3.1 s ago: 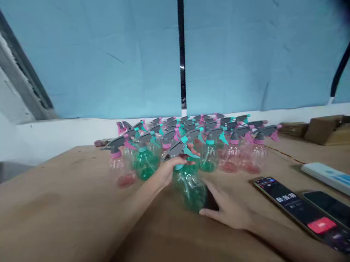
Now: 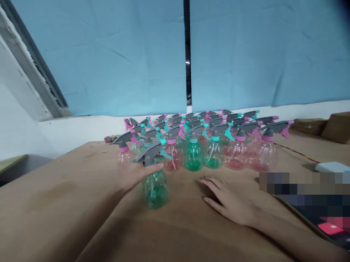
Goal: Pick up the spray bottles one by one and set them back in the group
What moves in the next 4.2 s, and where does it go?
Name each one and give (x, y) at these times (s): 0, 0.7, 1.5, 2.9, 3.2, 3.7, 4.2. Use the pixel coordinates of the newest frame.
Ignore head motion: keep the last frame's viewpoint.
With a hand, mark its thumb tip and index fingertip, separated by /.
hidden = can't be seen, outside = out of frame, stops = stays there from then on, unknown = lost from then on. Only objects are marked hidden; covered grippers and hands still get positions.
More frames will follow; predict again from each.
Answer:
green spray bottle: (154, 180) (151, 162) (154, 154) stops
left hand: (163, 165)/(162, 157) (153, 168)/(144, 152) (153, 160)/(147, 146) (197, 206)/(197, 181) (196, 201)/(197, 181) stops

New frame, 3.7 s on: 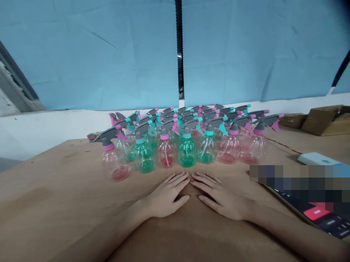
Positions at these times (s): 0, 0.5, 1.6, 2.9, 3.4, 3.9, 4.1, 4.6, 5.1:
green spray bottle: hidden hidden hidden hidden (167, 113) (167, 66) (188, 137) (188, 168) (189, 168)

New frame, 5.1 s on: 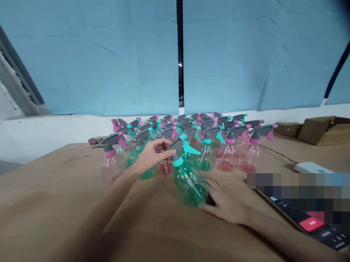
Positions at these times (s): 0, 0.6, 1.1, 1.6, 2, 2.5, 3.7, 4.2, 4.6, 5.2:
green spray bottle: (187, 175) (187, 177) (190, 183) (188, 180) (184, 179) hidden (183, 183) (183, 183) (182, 187) (163, 170)
left hand: (176, 152)/(173, 149) (193, 155)/(195, 156) (196, 157)/(191, 163) (184, 159)/(193, 146) (181, 157)/(186, 154) unknown
right hand: (200, 205)/(194, 180) (200, 204)/(195, 186) stops

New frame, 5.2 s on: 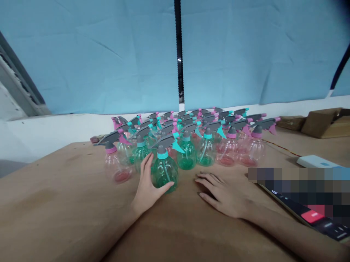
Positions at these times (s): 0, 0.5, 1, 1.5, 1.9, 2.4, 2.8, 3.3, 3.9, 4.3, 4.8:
green spray bottle: (164, 166) (165, 164) (165, 158) (166, 151) stops
left hand: (170, 178)/(155, 153) (172, 181)/(174, 168) (171, 177)/(172, 161) (170, 171)/(173, 155) (173, 171)/(173, 155) (185, 197)/(193, 180) unknown

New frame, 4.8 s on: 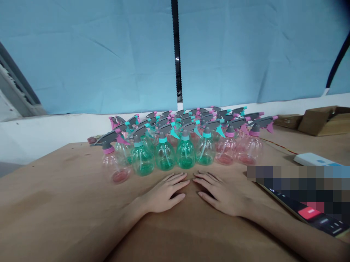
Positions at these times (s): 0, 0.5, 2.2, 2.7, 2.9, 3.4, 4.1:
green spray bottle: hidden hidden (183, 115) (186, 72) (200, 162) (195, 177) (193, 178)
left hand: (184, 196)/(191, 183) (184, 196)/(190, 182) (188, 104)/(185, 102) (170, 37)/(168, 32) (183, 122)/(181, 125) (184, 148)/(175, 142) (187, 154)/(193, 149)
right hand: (200, 194)/(192, 181) (200, 194)/(192, 182) (199, 195)/(190, 191) (203, 183)/(198, 166) (208, 178)/(206, 160) (207, 188)/(200, 167) (207, 192)/(196, 175)

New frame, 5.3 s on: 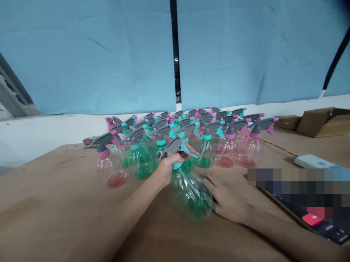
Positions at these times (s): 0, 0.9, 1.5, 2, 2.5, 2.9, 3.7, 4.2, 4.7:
green spray bottle: (189, 186) (189, 186) (190, 172) (188, 161) (186, 152) (185, 150) stops
left hand: (185, 159)/(191, 154) (185, 160)/(191, 156) (197, 165)/(196, 154) (181, 181)/(179, 159) (182, 183)/(180, 162) (183, 186)/(183, 168) (186, 200)/(189, 181) stops
right hand: (207, 198)/(193, 182) (206, 197)/(194, 183) (199, 200)/(197, 171) (194, 184)/(186, 164) (192, 174)/(182, 157) (191, 173)/(181, 155) (197, 202)/(186, 184) stops

